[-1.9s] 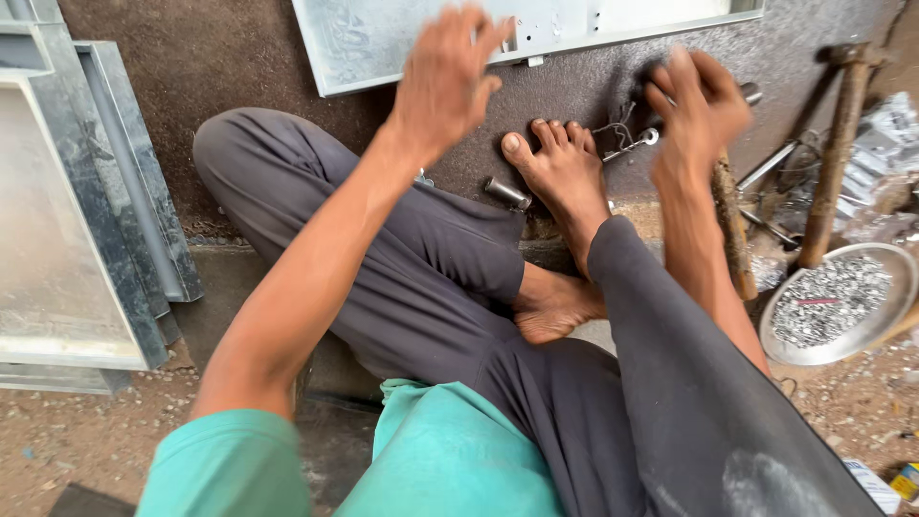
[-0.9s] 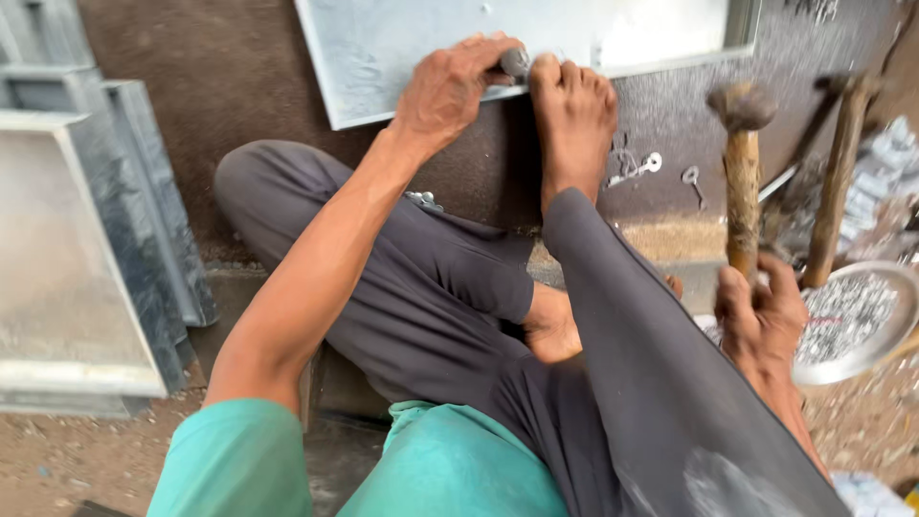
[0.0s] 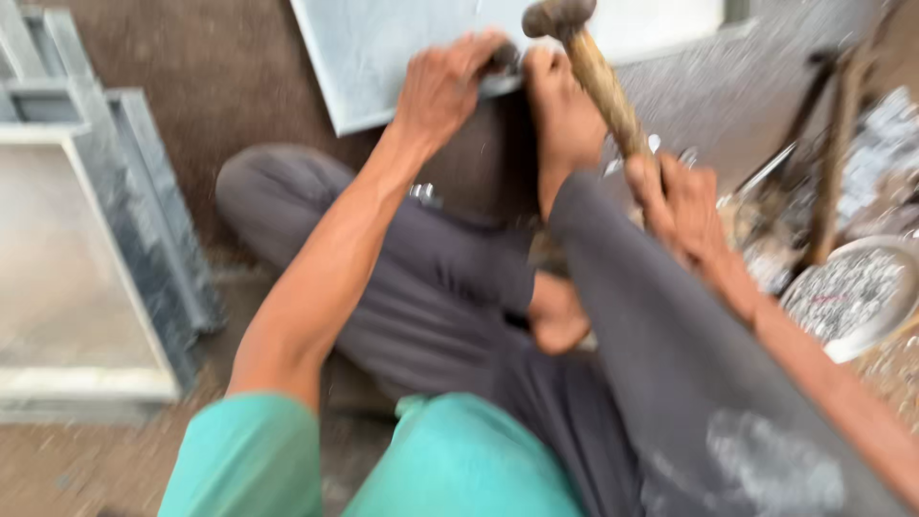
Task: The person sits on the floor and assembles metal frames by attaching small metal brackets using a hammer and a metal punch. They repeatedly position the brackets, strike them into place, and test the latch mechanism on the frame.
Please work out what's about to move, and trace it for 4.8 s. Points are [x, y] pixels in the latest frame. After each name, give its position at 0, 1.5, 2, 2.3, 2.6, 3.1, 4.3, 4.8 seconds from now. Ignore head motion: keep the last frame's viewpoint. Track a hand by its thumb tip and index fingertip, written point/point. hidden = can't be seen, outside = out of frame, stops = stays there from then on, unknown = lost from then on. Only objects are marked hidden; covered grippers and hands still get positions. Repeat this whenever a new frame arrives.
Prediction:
smooth pale metal tray: [503, 20] [503, 20] [520, 8] [522, 16] [529, 22] [508, 39] [506, 49] [508, 37]
ball-peen hammer: [603, 89] [696, 232] [696, 232] [696, 232] [696, 232] [696, 232] [696, 232] [676, 224]
cylindrical metal punch: [503, 59] [479, 46] [469, 58] [475, 52] [459, 35] [466, 48] hidden hidden
small metal latch lock: [525, 63] [525, 63] [525, 63] [525, 63] [546, 32] [534, 42] [528, 54] [532, 59]
left hand: [484, 53]/[505, 27] [493, 89]/[477, 48] [487, 97]/[463, 56] [490, 98]/[466, 56] [485, 72]/[451, 44] [494, 78]/[460, 60] [491, 73]/[461, 64] [461, 34]/[457, 45]
right hand: [641, 169]/[654, 201] [812, 51]/[821, 43] [819, 9]/[824, 13] [831, 37]/[825, 38] [561, 100]/[583, 80] [697, 29]/[688, 49] [681, 28]/[685, 52] [568, 108]/[573, 85]

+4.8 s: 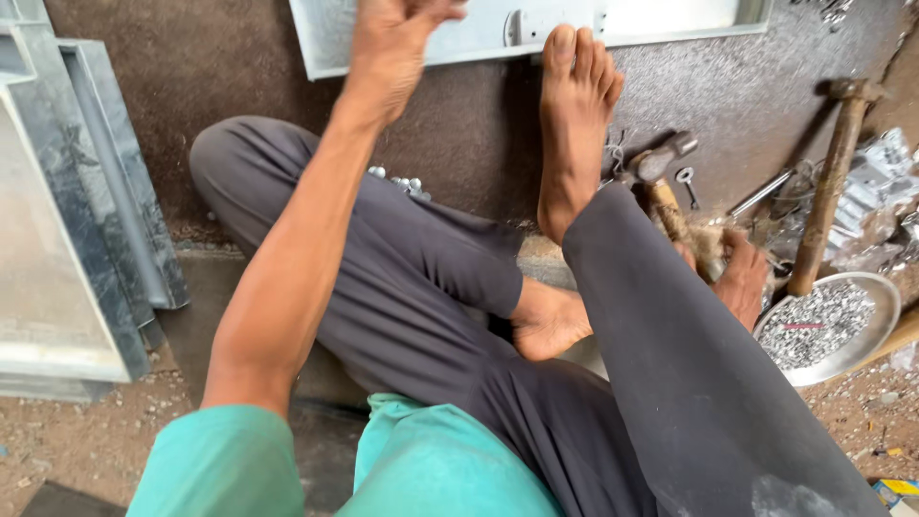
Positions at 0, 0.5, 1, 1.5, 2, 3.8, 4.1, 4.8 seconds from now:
smooth pale metal tray: [524, 14] [524, 14] [524, 14] [524, 14] [524, 14] hidden hidden outside
ball-peen hammer: [669, 213] [680, 157] [615, 90] [582, 53] [596, 81] [821, 205] stops
cylindrical metal punch: hidden [496, 10] [496, 36] outside [501, 25] [558, 208] stops
small dark metal key: [688, 185] hidden hidden hidden hidden hidden outside outside
left hand: outside/[447, 7] [480, 23]/[491, 0] [471, 16]/outside [466, 11]/outside [471, 8]/outside unknown
right hand: [565, 84]/[570, 59] [642, 194]/[649, 168] [642, 158]/[651, 187] [616, 144]/[620, 170] [546, 73]/[540, 50] outside outside outside

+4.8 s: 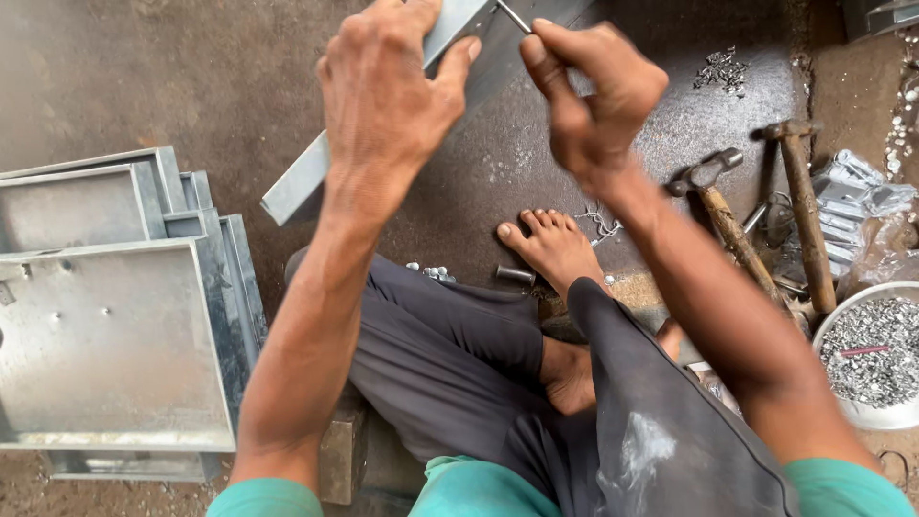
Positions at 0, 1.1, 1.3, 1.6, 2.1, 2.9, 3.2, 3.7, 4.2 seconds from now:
smooth pale metal tray: [481, 72] [512, 83] [507, 68] [507, 68] [507, 68] [507, 113] outside hidden hidden
small silver key: [609, 233] [601, 229] [609, 231] [598, 207] [469, 90] [465, 112] hidden hidden hidden
small dark metal key: [515, 19] hidden hidden [623, 215] [574, 82] [564, 80] hidden hidden hidden
left hand: [469, 52]/[440, 32] [527, 198]/[534, 173] [583, 239]/[598, 207] [580, 232]/[579, 202] [456, 138]/[433, 105] [350, 276]/[348, 210] [361, 161]/[349, 51] unknown
right hand: [536, 41]/[537, 22] [625, 236]/[622, 226] [626, 237]/[628, 225] [629, 216]/[628, 213] [611, 77]/[616, 69] [652, 210]/[633, 203] [675, 213]/[666, 198] unknown

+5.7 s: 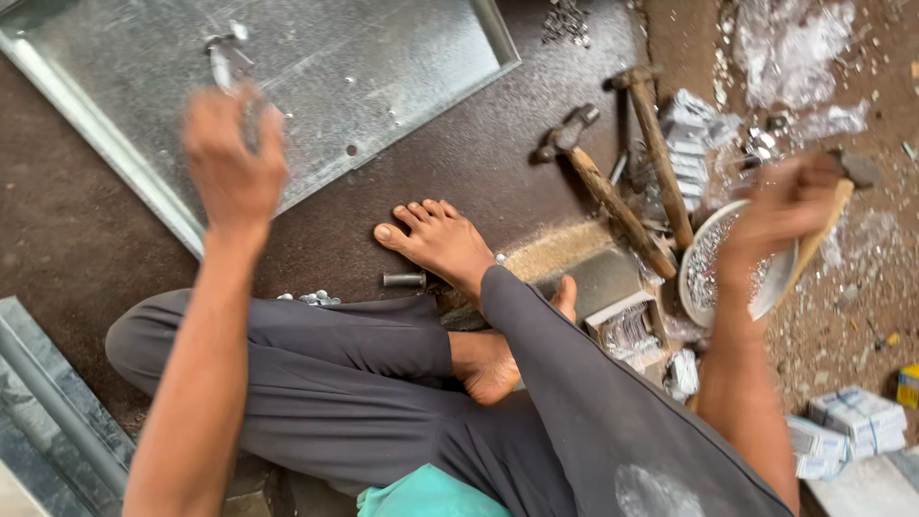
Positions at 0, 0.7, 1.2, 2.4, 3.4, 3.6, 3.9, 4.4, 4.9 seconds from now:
small metal latch lock: hidden [677, 118] [500, 210] [457, 230] [472, 228] [478, 232] [490, 225] [478, 247] [488, 247]
clear plastic wrapper: hidden [673, 119] [499, 209] [457, 230] [470, 226] [477, 233] [488, 225] [480, 247] [483, 253]
small metal bracket with plastic tie: [224, 55] [245, 124] stops
left hand: [281, 128]/[266, 111] [471, 198]/[467, 188] [476, 205]/[476, 187] [452, 244]/[445, 221] [440, 254]/[429, 230] [448, 239]/[443, 230] [453, 262]/[439, 240] [450, 251]/[446, 241] [470, 273]/[456, 257]
right hand: [693, 181]/[710, 174] [691, 120]/[689, 124] [518, 223]/[517, 201] [468, 229]/[467, 225] [491, 238]/[486, 219] [489, 232]/[486, 215] [500, 225]/[499, 209] [479, 245]/[479, 235] [497, 237]/[498, 227]

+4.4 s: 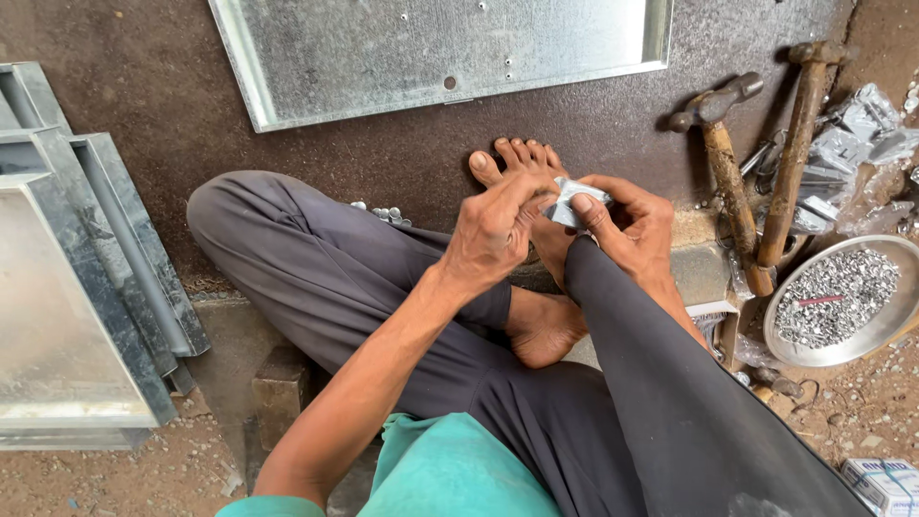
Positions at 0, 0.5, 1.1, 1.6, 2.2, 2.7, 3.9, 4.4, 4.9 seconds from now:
small metal latch lock: [577, 203] [586, 205] [544, 194] [483, 307] [392, 477] [442, 162] [548, 194] [554, 211] [583, 140]
clear plastic wrapper: [572, 200] [572, 207] [565, 199] [810, 51] [835, 41] stops
small steel key: hidden hidden hidden hidden [474, 456] hidden [580, 206] [574, 216] [613, 168]
silver key with wire tie: hidden hidden hidden hidden hidden [655, 110] [690, 92] stops
left hand: [546, 198]/[547, 186] [556, 228]/[546, 205] [496, 162]/[531, 154] [513, 237]/[513, 187] outside [434, 169]/[444, 139] [546, 221]/[549, 165] [559, 190]/[572, 175] [550, 103]/[533, 96]
right hand: [577, 200]/[577, 187] [601, 197]/[603, 184] [593, 220]/[603, 201] [550, 252]/[545, 155] [504, 185]/[485, 170] [657, 126]/[669, 80] [594, 218]/[579, 207] [589, 231]/[585, 198] [630, 178]/[635, 167]

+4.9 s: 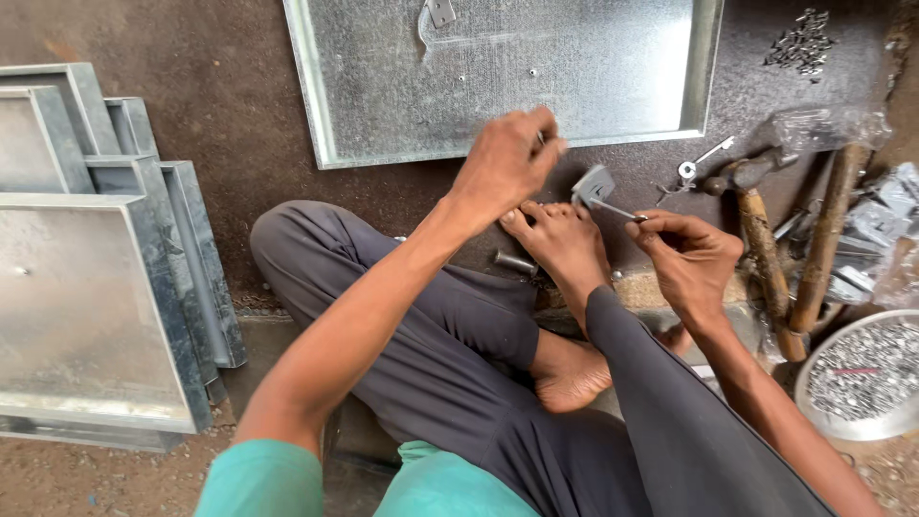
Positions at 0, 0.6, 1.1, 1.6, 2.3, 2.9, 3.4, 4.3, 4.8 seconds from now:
speckled galvanized metal tray: [503, 60] [503, 60] [503, 60] [503, 60] [480, 52] [537, 48] outside [450, 44] [486, 88]
small metal latch lock: [593, 185] [615, 167] [515, 105] [489, 116] [488, 120] [505, 116] [494, 106] [480, 94] [484, 94]
left hand: [564, 151]/[548, 144] [474, 43]/[463, 48] [520, 89]/[526, 32] [483, 137]/[491, 94] [480, 151]/[495, 96] [530, 155]/[524, 70] [549, 104]/[534, 12] [482, 150]/[483, 77] [488, 133]/[470, 92]
right hand: [637, 223]/[642, 213] [595, 179]/[623, 155] [697, 103]/[705, 86] [635, 144]/[636, 130] [570, 142]/[569, 121] [635, 154]/[632, 124] [517, 223]/[533, 197] [514, 186]/[533, 163] [547, 123]/[555, 107]

